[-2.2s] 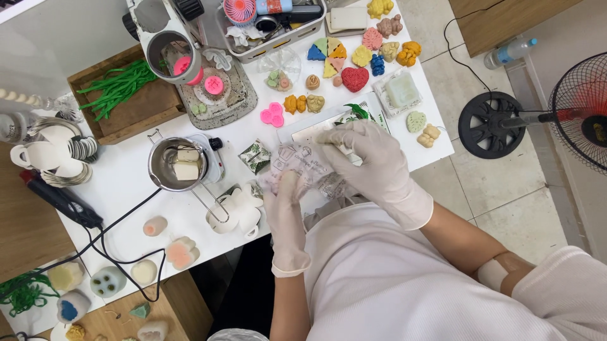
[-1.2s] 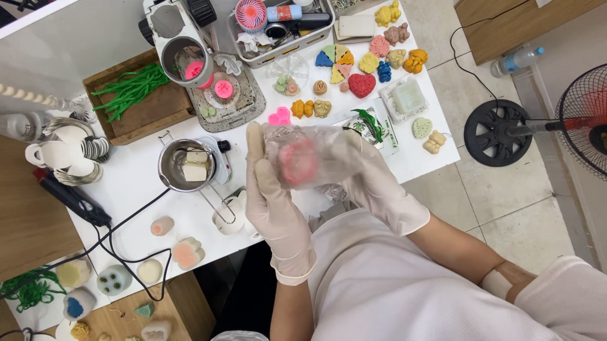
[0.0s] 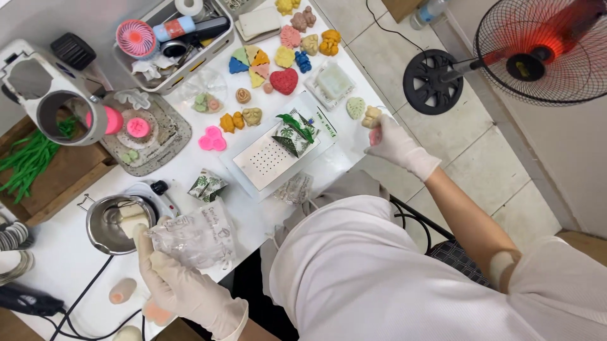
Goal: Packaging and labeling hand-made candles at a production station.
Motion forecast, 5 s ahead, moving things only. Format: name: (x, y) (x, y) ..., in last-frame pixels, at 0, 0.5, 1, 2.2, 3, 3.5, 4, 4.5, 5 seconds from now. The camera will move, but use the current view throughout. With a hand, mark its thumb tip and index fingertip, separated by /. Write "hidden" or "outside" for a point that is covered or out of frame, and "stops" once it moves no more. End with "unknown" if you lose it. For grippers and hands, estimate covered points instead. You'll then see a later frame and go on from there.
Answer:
pink and white flower candle: (376, 136) (355, 118) (374, 94) stops
printed clear plastic bag: (194, 237) (251, 205) (316, 171) (309, 107) (338, 162) (327, 137) (322, 136) (323, 141) hidden
leaf-print paper gift box: (294, 136) (294, 136) (294, 136) (294, 136) (294, 136) (294, 136) (294, 136) (294, 136) (319, 96)
green ribbon: (297, 125) (297, 125) (297, 125) (297, 125) (297, 125) (297, 125) (297, 125) (297, 125) (318, 81)
left hand: (154, 254)/(140, 232) (216, 207)/(206, 183) (289, 169)/(276, 151) (268, 142)/(261, 127) (319, 155)/(323, 156) (311, 142)/(301, 138) (308, 134)/(297, 135) (308, 140)/(297, 142) (345, 137)/(311, 89)
right hand: (366, 153)/(371, 131) (355, 130)/(352, 108) (349, 126)/(335, 110) (338, 71)/(335, 69) (349, 155)/(347, 153) (336, 127)/(341, 125) (328, 121)/(341, 119) (340, 125)/(350, 120) (356, 104)/(355, 84)

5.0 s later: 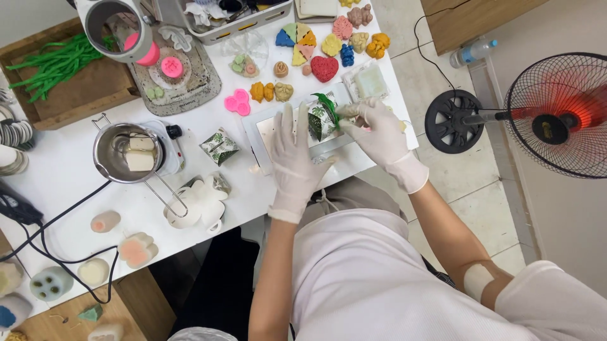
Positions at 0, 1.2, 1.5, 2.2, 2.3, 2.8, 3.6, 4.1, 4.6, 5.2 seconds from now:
leaf-print paper gift box: (322, 119) (325, 146) (332, 152) (340, 192) (346, 197) (341, 210) (298, 223) (251, 229) (127, 217) (68, 222)
green ribbon: (328, 106) (313, 118) (321, 122) (320, 137) (322, 136) (308, 145) (284, 151) (275, 144) (235, 130) (128, 53)
left hand: (334, 157)/(301, 109) (333, 151)/(309, 129) (335, 159)/(321, 134) (334, 173)/(316, 141) (339, 176)/(323, 141) (341, 196)/(299, 151) (318, 192)/(300, 157) (312, 188)/(294, 151) (203, 189)/(162, 171) (148, 218)/(101, 209)
right hand: (346, 125)/(344, 105) (343, 100)/(342, 103) (330, 113)/(330, 117) (339, 150)/(334, 137) (338, 155)/(332, 141) (331, 167)/(324, 145) (315, 168)/(313, 153) (309, 157)/(311, 148) (296, 98)/(301, 92) (126, 42)/(136, 40)

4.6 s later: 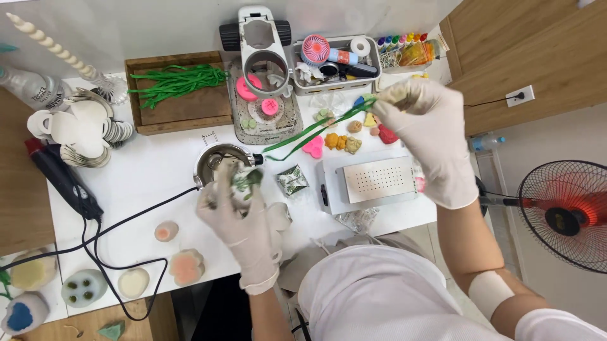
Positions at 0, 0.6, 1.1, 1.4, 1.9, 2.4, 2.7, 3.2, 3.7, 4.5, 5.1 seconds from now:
leaf-print paper gift box: (242, 186) (175, 209) (181, 210) (187, 202) (343, 179) (383, 209) (371, 191) (388, 176) (392, 175) (395, 165) (393, 161)
green ribbon: (318, 129) (210, 62) (241, 82) (209, 82) hidden hidden hidden hidden hidden hidden hidden
left hand: (256, 188)/(225, 166) (192, 215)/(150, 201) (196, 213)/(157, 200) (207, 208)/(152, 205) (352, 196)/(327, 152) (365, 191)/(364, 177) (349, 191)/(330, 183) (394, 192)/(376, 180) (390, 185)/(379, 180) (435, 203)/(434, 193) (435, 192)/(430, 183)
right hand: (372, 108)/(375, 104) (214, 53)/(219, 53) (260, 78)/(265, 80) (238, 90)/(242, 86) (368, 182)/(352, 152) (401, 195)/(383, 187) (392, 195)/(383, 188) (385, 184)/(379, 179) (390, 178)/(384, 165) (408, 161)/(392, 157) (408, 169)/(403, 164)

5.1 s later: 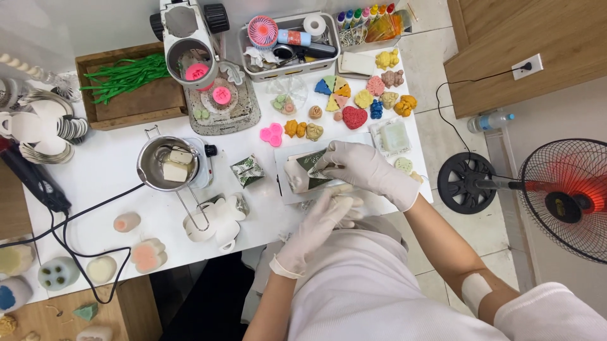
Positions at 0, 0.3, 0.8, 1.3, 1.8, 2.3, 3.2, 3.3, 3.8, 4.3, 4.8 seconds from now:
leaf-print paper gift box: (313, 169) (306, 164) (310, 165) (325, 148) (338, 137) (352, 141) (240, 162) (240, 162) (268, 178) (259, 170) (241, 175)
pink bear-shaped candle: hidden hidden hidden (311, 157) (313, 156) (347, 157) (270, 184) (270, 182) (293, 196) (276, 187) (248, 197)
printed clear plastic bag: hidden hidden hidden hidden (312, 154) (347, 155) (270, 182) (269, 180) (293, 194) (276, 185) (248, 195)
left hand: (345, 202)/(349, 190) (320, 185)/(296, 169) (321, 177)/(308, 171) (301, 170)/(301, 165) (315, 180)/(293, 144) (337, 164)/(332, 134) (280, 198)/(263, 172) (277, 195)/(264, 175) (299, 212)/(285, 184) (284, 199)/(268, 173) (262, 206)/(250, 192)
right hand: (328, 176)/(323, 171) (323, 171)/(319, 166) (314, 165)/(312, 154) (316, 164)/(317, 154) (344, 141)/(339, 131) (378, 150)/(376, 142) (301, 176)/(299, 169) (300, 175)/(298, 168) (328, 185)/(323, 183) (303, 187)/(301, 172) (275, 188)/(268, 171)

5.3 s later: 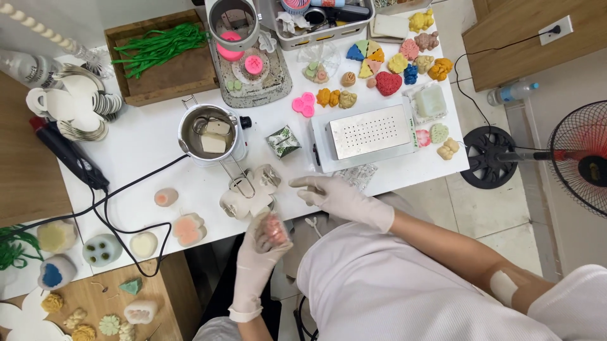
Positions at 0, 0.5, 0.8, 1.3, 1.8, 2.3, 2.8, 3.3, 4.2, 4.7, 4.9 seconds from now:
pink bear-shaped candle: (274, 230) (344, 177) (335, 193) (325, 207) (338, 199) (333, 205) (352, 205) (350, 203) (374, 139) (364, 146) (367, 170)
printed clear plastic bag: (273, 230) (337, 178) (333, 187) (322, 197) (353, 186) (350, 196) (360, 191) (361, 197) (390, 158) (376, 161) (370, 176)
left hand: (289, 243)/(265, 211) (364, 202)/(311, 149) (341, 198)/(326, 160) (336, 207)/(313, 172) (349, 200)/(343, 173) (353, 202)/(334, 179) (369, 206)/(354, 178) (356, 205)/(349, 180) (372, 159)/(350, 110) (350, 156)/(330, 103) (360, 198)/(318, 130)
right hand: (301, 196)/(293, 181) (353, 192)/(343, 157) (348, 214)/(342, 175) (351, 215)/(348, 192) (386, 186)/(377, 176) (383, 206)/(401, 177) (386, 202)/(390, 183) (406, 210)/(400, 196) (427, 163)/(416, 141) (392, 170)/(379, 151) (392, 163)/(356, 150)

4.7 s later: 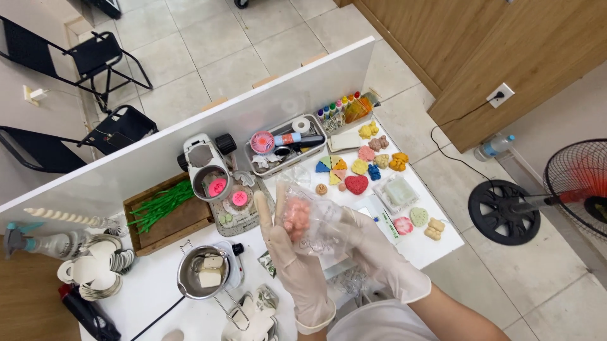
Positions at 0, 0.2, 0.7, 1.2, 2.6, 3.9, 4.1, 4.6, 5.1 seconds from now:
pink bear-shaped candle: (296, 217) (297, 235) (322, 289) (356, 219) (364, 183) stops
printed clear plastic bag: (311, 224) (306, 237) (276, 280) (261, 284) (315, 201) (321, 227) (322, 229) (322, 237) (325, 242)
left hand: (273, 229)/(258, 198) (280, 256)/(254, 219) (263, 310)/(213, 297) (235, 304)/(220, 285) (277, 239)/(277, 230) (307, 233)/(293, 233) (309, 234)/(294, 237) (305, 237)/(285, 240) (297, 240)/(300, 226)
right hand: (331, 226)/(322, 215) (325, 222)/(300, 221) (313, 258)/(306, 269) (358, 223)/(355, 214) (343, 197)/(341, 201) (328, 219)/(336, 209) (319, 224)/(334, 207) (320, 230)/(324, 218) (328, 234)/(325, 232)

